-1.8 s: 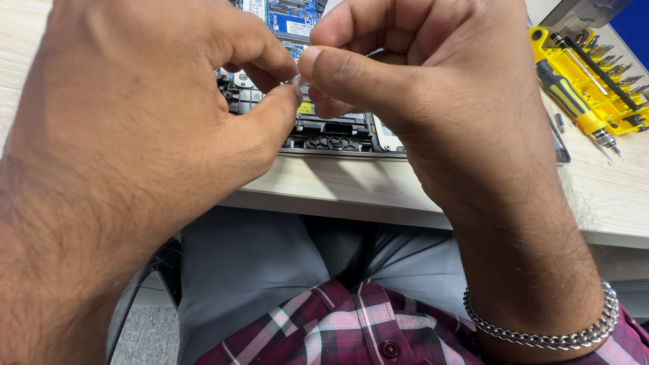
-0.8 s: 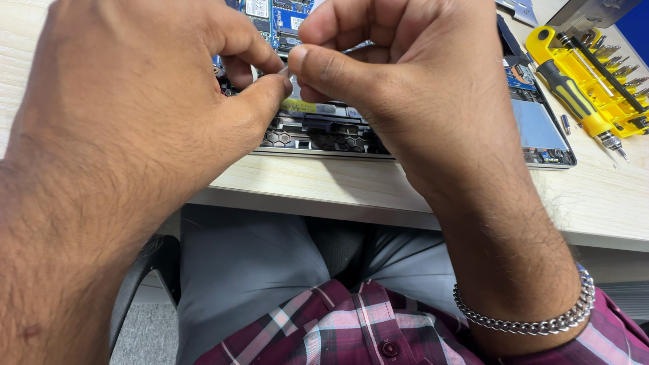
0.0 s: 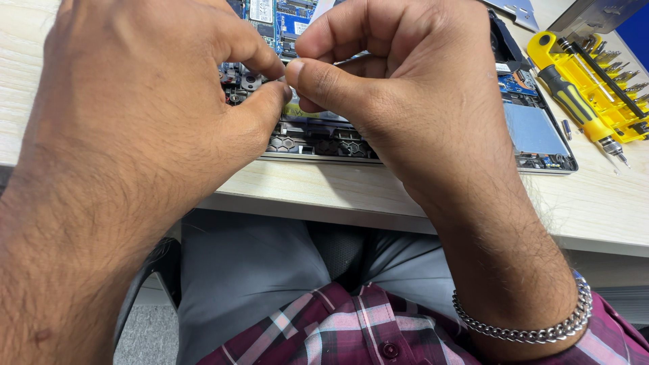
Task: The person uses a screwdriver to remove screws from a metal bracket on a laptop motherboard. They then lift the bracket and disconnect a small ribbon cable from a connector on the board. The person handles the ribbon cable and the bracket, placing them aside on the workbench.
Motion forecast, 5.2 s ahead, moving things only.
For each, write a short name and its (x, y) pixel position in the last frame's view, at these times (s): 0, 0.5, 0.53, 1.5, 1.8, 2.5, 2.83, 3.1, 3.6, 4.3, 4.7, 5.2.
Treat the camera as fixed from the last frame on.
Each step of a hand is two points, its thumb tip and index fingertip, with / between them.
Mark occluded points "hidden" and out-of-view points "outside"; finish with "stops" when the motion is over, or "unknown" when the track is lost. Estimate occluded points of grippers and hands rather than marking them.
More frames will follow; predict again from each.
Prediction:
white ribbon cable with blue tips: (320, 10) (324, 9) (324, 10) (298, 62) (271, 56) (295, 20) (322, 40) (302, 69) (341, 59) (356, 21) (373, 74) (357, 65)
small green circuit board: hidden (277, 75) (277, 75) (276, 76) (280, 70) (293, 64) (291, 68) (290, 71) (296, 56) (302, 25) (283, 45) (258, 73)
left hand: (272, 96)/(250, 73) (274, 102)/(255, 61) (274, 102)/(254, 61) (273, 98)/(247, 58) (179, 24)/(192, 11) (186, 44)/(190, 36) (228, 58)/(217, 36) (268, 89)/(248, 46) (276, 71)/(256, 59) (273, 58)/(253, 58) (276, 90)/(252, 88) (250, 80)/(235, 72)
right hand: (293, 66)/(304, 48) (298, 67)/(306, 48) (299, 68)/(305, 49) (319, 64)/(286, 44) (336, 79)/(288, 39) (317, 85)/(313, 47) (331, 48)/(345, 30) (313, 70)/(321, 56) (367, 83)/(370, 43) (377, 77)/(373, 45) (347, 88)/(340, 57) (371, 81)/(386, 55)

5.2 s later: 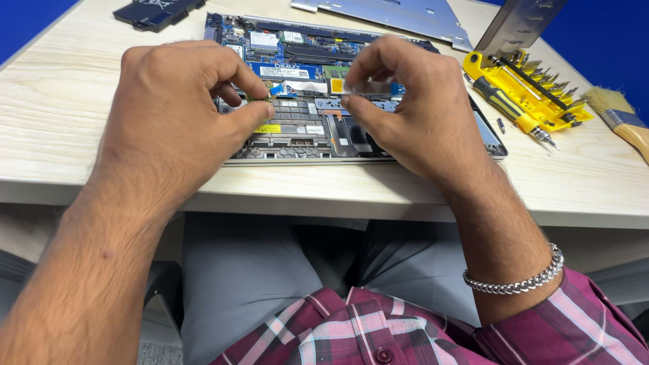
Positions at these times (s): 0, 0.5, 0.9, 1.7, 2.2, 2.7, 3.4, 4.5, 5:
white ribbon cable with blue tips: (337, 87) (352, 95) (341, 82) (265, 65) (305, 82) (310, 98) (293, 98) (291, 114) (292, 99)
small green circuit board: (270, 99) (251, 101) (256, 108) (263, 105) hidden hidden hidden hidden hidden
left hand: (264, 105)/(254, 101) (222, 86)/(244, 82) (226, 91)/(248, 90) (236, 98)/(243, 92) (240, 96)/(245, 103) (255, 99)/(247, 86) (252, 101)/(244, 95) (246, 102)/(239, 96) (261, 102)/(246, 97)
right hand: (348, 98)/(355, 78) (358, 87)/(350, 78) (355, 75)/(348, 47) (284, 96)/(285, 88) (307, 94)/(304, 76) (323, 85)/(320, 72) (310, 92)/(306, 84) (312, 113)/(319, 116) (327, 112)/(331, 116)

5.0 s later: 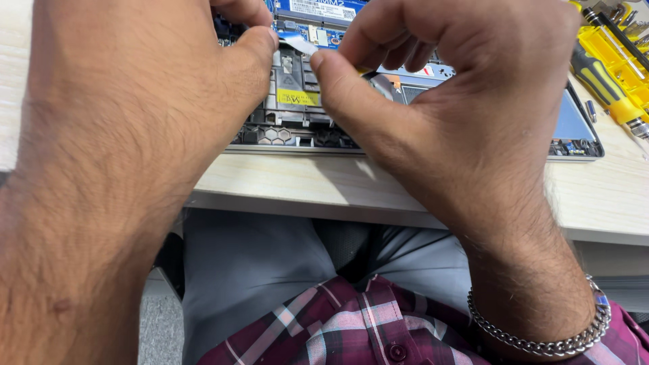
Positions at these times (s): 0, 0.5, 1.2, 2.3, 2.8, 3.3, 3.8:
white ribbon cable with blue tips: (307, 48) (306, 57) (337, 69) (343, 68) (327, 74) (349, 71) (348, 82)
left hand: (261, 45)/(239, 34) (254, 24)/(235, 14) (252, 31)/(229, 27) (282, 57)/(262, 56) (271, 58)/(259, 47) (292, 64)/(266, 41) (281, 65)/(281, 46)
right hand: (359, 75)/(364, 83) (351, 70)/(362, 83) (331, 59)/(346, 74) (325, 45)/(341, 59) (312, 63)/(326, 69) (349, 73)/(344, 75) (335, 71)/(330, 70)

